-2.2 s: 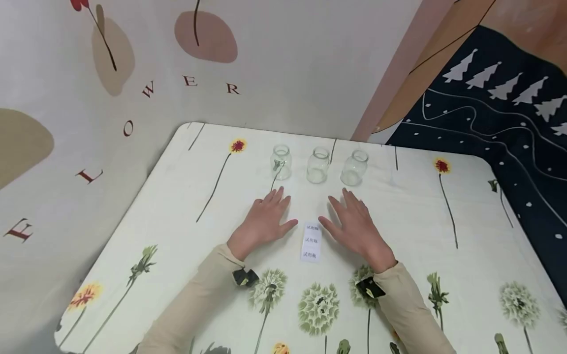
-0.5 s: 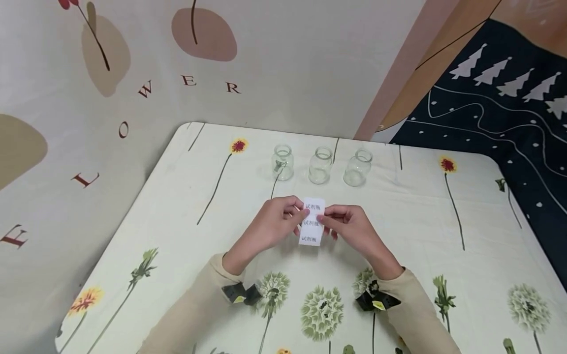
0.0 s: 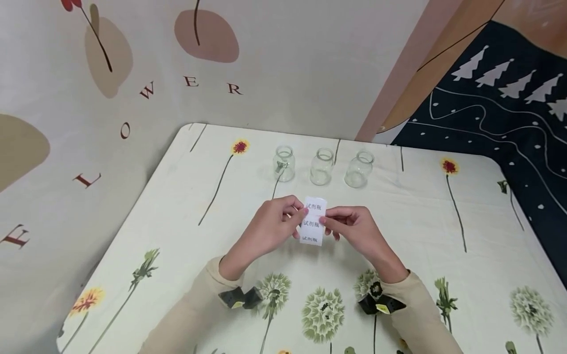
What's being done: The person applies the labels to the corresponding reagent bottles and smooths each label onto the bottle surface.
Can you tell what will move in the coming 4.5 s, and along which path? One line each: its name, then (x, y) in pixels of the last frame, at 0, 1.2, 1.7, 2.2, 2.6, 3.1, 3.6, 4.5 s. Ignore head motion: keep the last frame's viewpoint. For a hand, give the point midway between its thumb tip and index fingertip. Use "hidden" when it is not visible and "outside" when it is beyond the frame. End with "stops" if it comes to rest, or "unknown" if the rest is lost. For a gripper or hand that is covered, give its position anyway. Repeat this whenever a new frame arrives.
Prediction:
white label backing strip: (312, 222) (310, 231) (308, 230) (303, 231) (302, 244) (304, 249) stops
white handwritten sticker label: (314, 206) (315, 215) (307, 214) (292, 205) (292, 206) (311, 222) (313, 224) (309, 208)
white handwritten sticker label: (311, 223) (311, 229) (307, 230) (301, 235) (301, 244) stops
left hand: (298, 216) (307, 221) (297, 218) (282, 210) (278, 207) (297, 224) (302, 226) (293, 209)
right hand: (313, 221) (309, 224) (307, 226) (302, 231) (302, 240) (306, 220) (308, 222) (310, 213)

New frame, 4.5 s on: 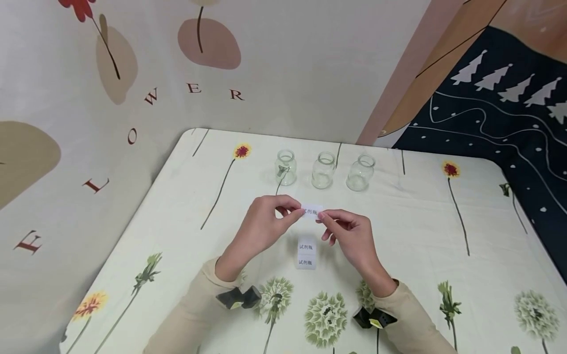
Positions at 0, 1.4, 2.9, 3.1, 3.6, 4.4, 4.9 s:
white handwritten sticker label: (311, 211) (309, 214) (287, 179) stops
left hand: (295, 213) (292, 216) (272, 181) stops
right hand: (312, 216) (312, 214) (286, 177) (283, 178) (283, 178) (287, 169) (287, 169)

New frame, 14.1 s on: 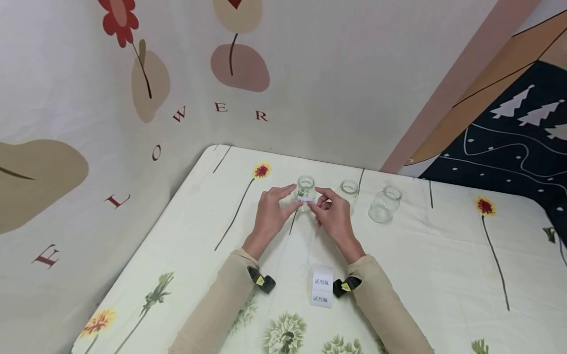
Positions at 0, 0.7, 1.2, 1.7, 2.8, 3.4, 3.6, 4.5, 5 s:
white label backing strip: (322, 284) (322, 284) (322, 284) (322, 284) (332, 262) (346, 243) (347, 244) (352, 252) (352, 253)
white handwritten sticker label: (322, 281) (322, 281) (322, 281) (322, 281) (332, 263) (345, 243) (347, 242) (352, 247) (354, 250)
left hand: (291, 195) (290, 194) (289, 193) (276, 204) (317, 260) (330, 246) (328, 250) (343, 258) (344, 253)
right hand: (303, 196) (304, 196) (305, 196) (309, 206) (333, 266) (348, 258) stops

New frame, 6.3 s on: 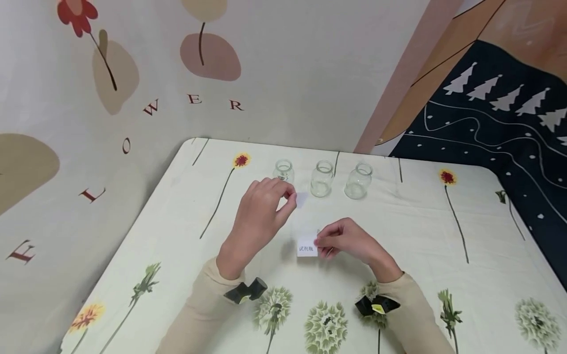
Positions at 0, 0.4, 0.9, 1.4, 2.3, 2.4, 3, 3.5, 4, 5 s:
white handwritten sticker label: (300, 200) (301, 201) (319, 216) (325, 211) (320, 210) (320, 210) (321, 208) (323, 209) (322, 194) (323, 189)
left hand: (283, 198) (283, 200) (306, 214) (313, 215) (303, 208) (303, 208) (304, 209) (308, 211) (308, 195) (308, 189)
right hand: (308, 245) (315, 261) (313, 218) (322, 210) (322, 211) (322, 211) (325, 211) (324, 210) (321, 197) (321, 190)

